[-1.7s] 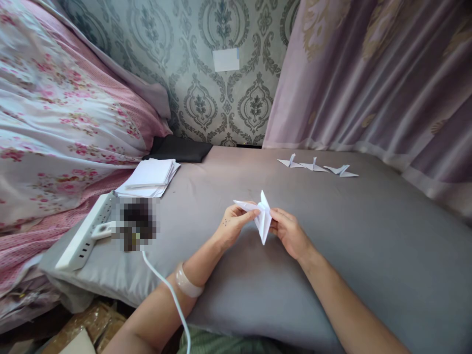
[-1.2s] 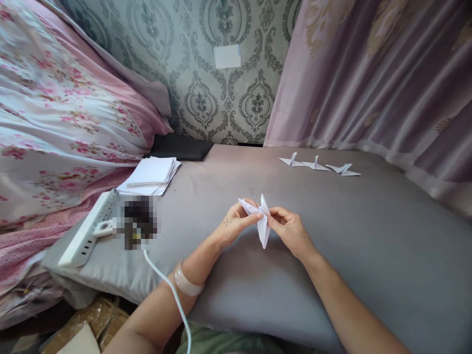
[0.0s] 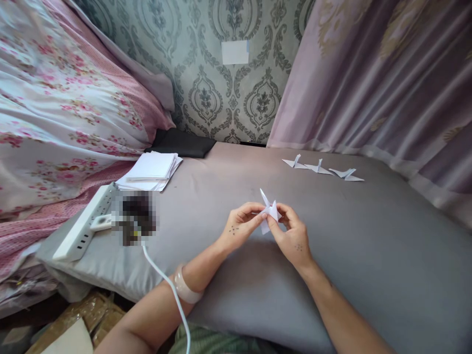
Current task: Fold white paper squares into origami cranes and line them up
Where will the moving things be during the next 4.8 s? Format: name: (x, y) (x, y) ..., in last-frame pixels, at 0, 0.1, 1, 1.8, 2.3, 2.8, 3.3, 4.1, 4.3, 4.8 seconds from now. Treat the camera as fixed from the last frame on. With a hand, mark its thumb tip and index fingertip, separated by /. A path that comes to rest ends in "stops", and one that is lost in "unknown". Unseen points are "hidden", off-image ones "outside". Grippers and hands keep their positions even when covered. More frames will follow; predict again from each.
left hand: (268, 216)/(268, 212) (268, 216)/(268, 213) (260, 209)/(260, 210) (264, 213)/(261, 212) (268, 218)/(265, 209) (268, 217)/(265, 216) (271, 219)/(266, 219) (274, 224)/(266, 227) (273, 223)/(264, 214) (271, 220)/(264, 222)
right hand: (269, 217)/(271, 209) (268, 217)/(270, 209) (268, 220)/(265, 211) (264, 220)/(262, 214) (268, 215)/(265, 206) (268, 214)/(269, 207) (269, 215)/(268, 214) (270, 214)/(267, 214) (278, 208)/(277, 210) (281, 205)/(281, 206)

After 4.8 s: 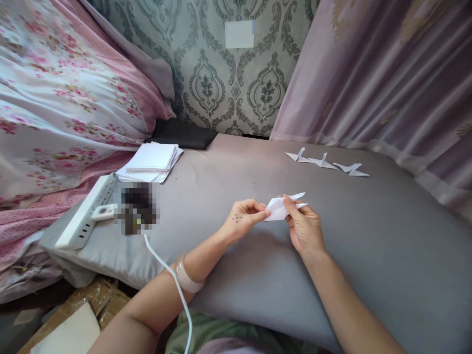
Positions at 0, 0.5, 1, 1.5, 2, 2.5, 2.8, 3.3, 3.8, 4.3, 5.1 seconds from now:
white paper origami crane: (280, 207) (281, 207) (278, 209) (275, 210) (274, 210) (270, 208) (269, 210) (256, 205) (254, 204) (249, 204) (261, 213)
left hand: (274, 214)/(267, 216) (273, 214)/(271, 212) (269, 214)/(267, 216) (267, 215)/(265, 217) (272, 215)/(261, 212) (268, 206)/(255, 200) (268, 208)/(260, 200) (260, 201)/(258, 204) (262, 199)/(258, 201) (254, 195)/(252, 197) (261, 204)/(263, 206)
right hand: (285, 198)/(284, 200) (284, 201)/(284, 201) (275, 206)/(275, 203) (271, 208)/(273, 207) (270, 207)/(273, 205) (269, 207)/(273, 200) (274, 204)/(270, 205) (265, 206)/(264, 214) (258, 216)/(259, 225) (264, 220)/(262, 209) (272, 222)/(261, 212)

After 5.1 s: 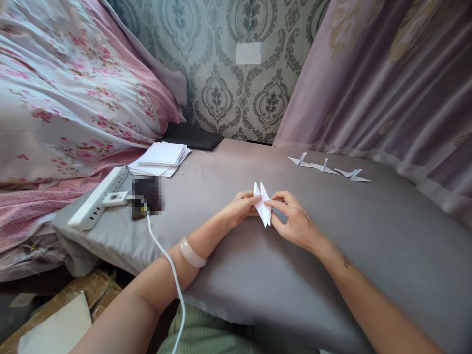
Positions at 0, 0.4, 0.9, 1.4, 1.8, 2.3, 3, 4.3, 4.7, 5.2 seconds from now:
white paper origami crane: (263, 206) (263, 211) (262, 211) (262, 210) (262, 210) (263, 210) (265, 205) (265, 214) (269, 208) (272, 212)
left hand: (264, 196)/(266, 199) (261, 202)/(263, 203) (254, 210)/(259, 210) (257, 206)/(257, 210) (257, 207)/(255, 210) (257, 206)/(258, 207) (260, 207)/(261, 209) (266, 205)/(269, 207) (271, 200)/(270, 203) (274, 202)/(273, 208)
right hand: (275, 214)/(264, 204) (271, 219)/(262, 211) (270, 219)/(264, 212) (269, 210)/(267, 216) (268, 209)/(269, 215) (272, 217)/(261, 214) (270, 214)/(268, 215) (280, 213)/(266, 207) (286, 204)/(280, 197) (274, 208)/(272, 209)

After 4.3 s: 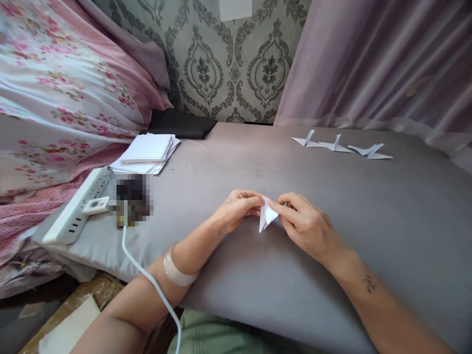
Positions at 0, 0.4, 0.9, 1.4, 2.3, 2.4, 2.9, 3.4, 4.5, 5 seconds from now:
white paper origami crane: (266, 212) (271, 207) (275, 212) (280, 226) (272, 203) (271, 201) (277, 195) (272, 196) stops
left hand: (267, 202)/(271, 204) (273, 196)/(272, 199) (277, 200)/(276, 206) (287, 214)/(276, 226) (272, 193)/(266, 208) (269, 192)/(263, 206) (266, 188)/(262, 191) (274, 197)/(273, 197) (270, 200)/(272, 203) (280, 200)/(276, 202)
right hand: (285, 211)/(267, 204) (292, 201)/(284, 191) (277, 207)/(274, 206) (281, 207)/(286, 227) (290, 197)/(284, 199) (286, 204)/(286, 198) (284, 203)/(280, 203) (279, 203)/(276, 201) (277, 204)/(276, 205) (279, 200)/(276, 201)

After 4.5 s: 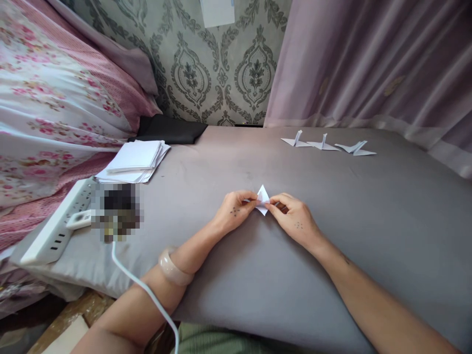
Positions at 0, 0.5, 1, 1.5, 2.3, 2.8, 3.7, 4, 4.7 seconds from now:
left hand: (260, 202)/(263, 204) (270, 201)/(267, 203) stops
right hand: (268, 205)/(267, 206) (270, 202)/(267, 202) (270, 196)/(269, 202) (270, 195)/(274, 202) (268, 196)/(273, 202) (269, 195)/(277, 203) (275, 202)/(272, 202) stops

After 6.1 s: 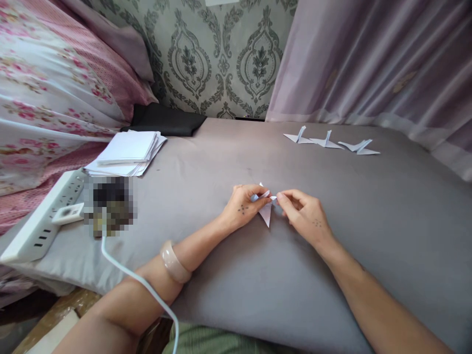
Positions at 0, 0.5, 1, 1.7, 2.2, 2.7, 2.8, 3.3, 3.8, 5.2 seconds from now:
left hand: (272, 199)/(271, 201) (273, 201)/(274, 203) (273, 201)/(271, 204) (271, 201)/(274, 204) (273, 197)/(273, 200) (272, 197)/(271, 201) (271, 197)/(271, 200) (271, 201)/(268, 195) (269, 201)/(264, 197) (263, 201)/(264, 193)
right hand: (277, 196)/(275, 199) (277, 201)/(275, 207) (281, 203)/(278, 206) (278, 204)/(278, 210) (283, 202)/(279, 202) (279, 202)/(276, 204) (279, 202)/(275, 204) (283, 198)/(276, 197) (268, 222)/(272, 220) (267, 202)/(264, 198)

